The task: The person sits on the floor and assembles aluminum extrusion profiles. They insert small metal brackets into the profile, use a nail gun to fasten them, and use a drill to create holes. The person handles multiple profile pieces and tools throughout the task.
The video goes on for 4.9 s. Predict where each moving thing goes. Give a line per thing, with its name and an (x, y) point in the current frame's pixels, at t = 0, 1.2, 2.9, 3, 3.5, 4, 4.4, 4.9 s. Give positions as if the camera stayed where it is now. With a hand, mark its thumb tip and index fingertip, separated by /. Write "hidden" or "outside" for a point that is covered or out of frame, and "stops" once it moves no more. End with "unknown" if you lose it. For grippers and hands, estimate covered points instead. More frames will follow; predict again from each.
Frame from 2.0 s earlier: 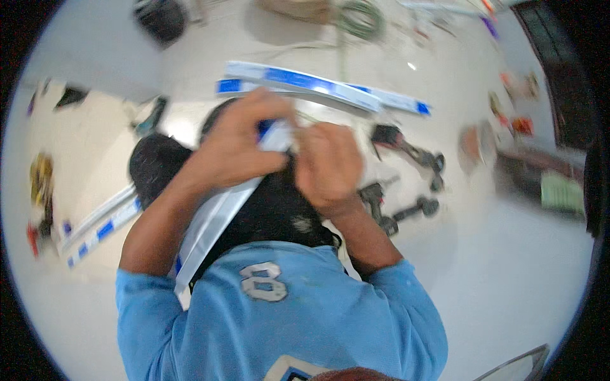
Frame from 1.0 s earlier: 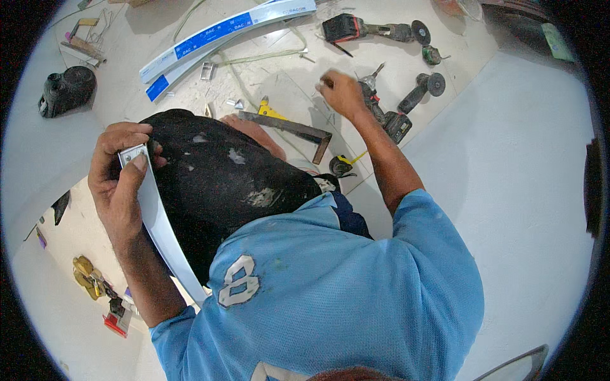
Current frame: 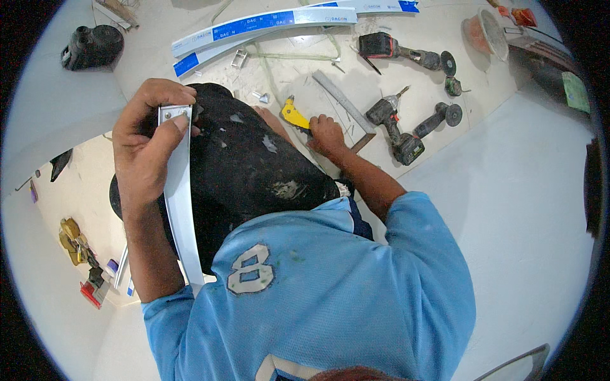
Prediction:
aluminum profile with blue label film: (179, 200) (143, 219) (135, 216) (128, 220) (123, 236) (133, 235) (134, 239) (132, 255)
yellow and black hand rivet gun: (299, 120) outside (195, 12) (120, 35) (42, 187) (51, 186) (53, 195) (99, 136)
small metal rivet: (168, 115) (120, 101) (103, 95) (97, 93) (80, 89) (84, 85) (82, 90) hidden
left hand: (181, 120)/(189, 101) (115, 119)/(114, 96) (95, 114)/(93, 98) (90, 116)/(88, 95) (70, 120)/(68, 98) (77, 115)/(72, 98) (82, 116)/(74, 97) (89, 159)/(66, 116)
right hand: (311, 139)/(318, 125) (231, 31)/(217, 9) (269, 49)/(258, 45) (282, 56)/(284, 51) (240, 98)/(261, 81) (247, 89)/(253, 73) (238, 97)/(256, 78) (216, 124)/(220, 73)

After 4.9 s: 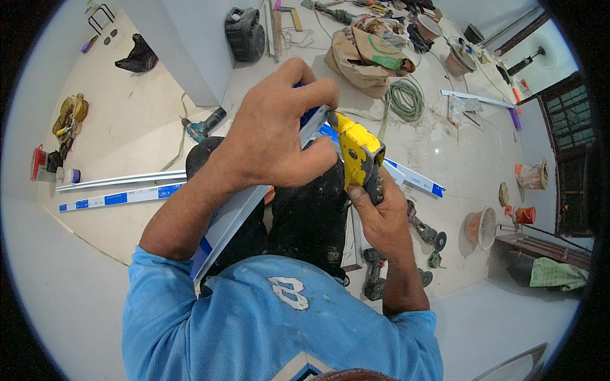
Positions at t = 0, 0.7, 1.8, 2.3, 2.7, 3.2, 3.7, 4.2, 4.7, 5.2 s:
aluminum profile with blue label film: (243, 202) (245, 203) (225, 198) (216, 206) (212, 201) (214, 193) (218, 190) (216, 190) (224, 190) (233, 188)
yellow and black hand rivet gun: (360, 155) (350, 160) (341, 130) (337, 124) (322, 117) (323, 123) (321, 124) (317, 123) (335, 127) (341, 134)
left hand: (308, 138)/(321, 106) (311, 130)/(325, 106) (287, 98)/(297, 73) (326, 148)/(288, 75) (311, 132)/(276, 73) (256, 91)/(268, 71) (260, 84)/(270, 70) (305, 105)/(272, 72) (278, 101)/(282, 80) (285, 97)/(293, 83)
right hand: (348, 191)/(358, 170) (314, 179)/(344, 164) (319, 176)/(346, 145) (306, 184)/(334, 155) (287, 184)/(306, 137) (288, 152)/(319, 128) (341, 189)/(344, 150) (309, 165)/(321, 136) (297, 163)/(314, 138) (312, 184)/(341, 158)

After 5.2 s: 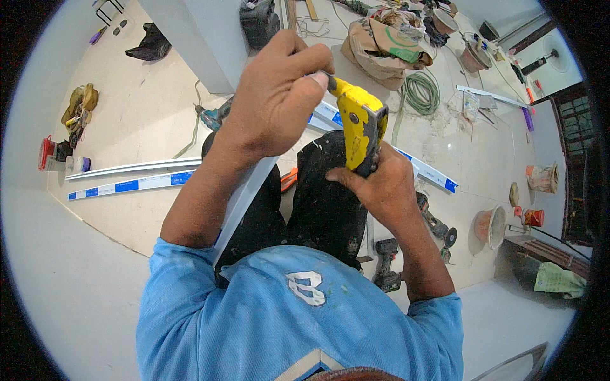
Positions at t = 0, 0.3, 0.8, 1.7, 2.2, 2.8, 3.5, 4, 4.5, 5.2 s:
aluminum profile with blue label film: (254, 176) (260, 179) (260, 191) (261, 149) (262, 148) (279, 144) (295, 159) (287, 154) (263, 167) (256, 172)
yellow and black hand rivet gun: (362, 124) (380, 135) (395, 149) (370, 189) (345, 221) (340, 221) (339, 226) (342, 228) (342, 228) hidden
left hand: (311, 84)/(317, 70) (321, 95)/(327, 77) (327, 137)/(340, 89) (319, 66)/(333, 80) (310, 93)/(332, 90) (336, 84)/(337, 107) (329, 134)/(339, 122) (320, 114)/(318, 118) (317, 157)/(321, 132) (320, 157)/(326, 130)
right hand: (332, 174)/(361, 148) (369, 191)/(382, 162) (342, 188)/(352, 154) (361, 205)/(372, 205) (334, 232)/(344, 228) (329, 238)/(339, 234) (325, 242)/(336, 236) (341, 207)/(343, 207) (353, 162)/(352, 161) (339, 142)/(353, 119)

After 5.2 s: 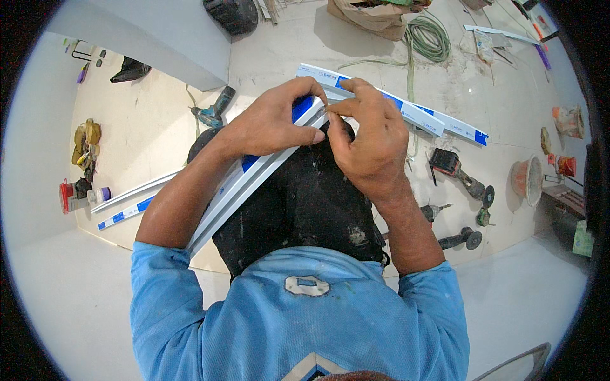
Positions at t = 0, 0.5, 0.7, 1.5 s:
right hand: (334, 117)/(342, 86) (338, 111)/(340, 97) (340, 113)/(339, 102) (326, 117)/(332, 109)

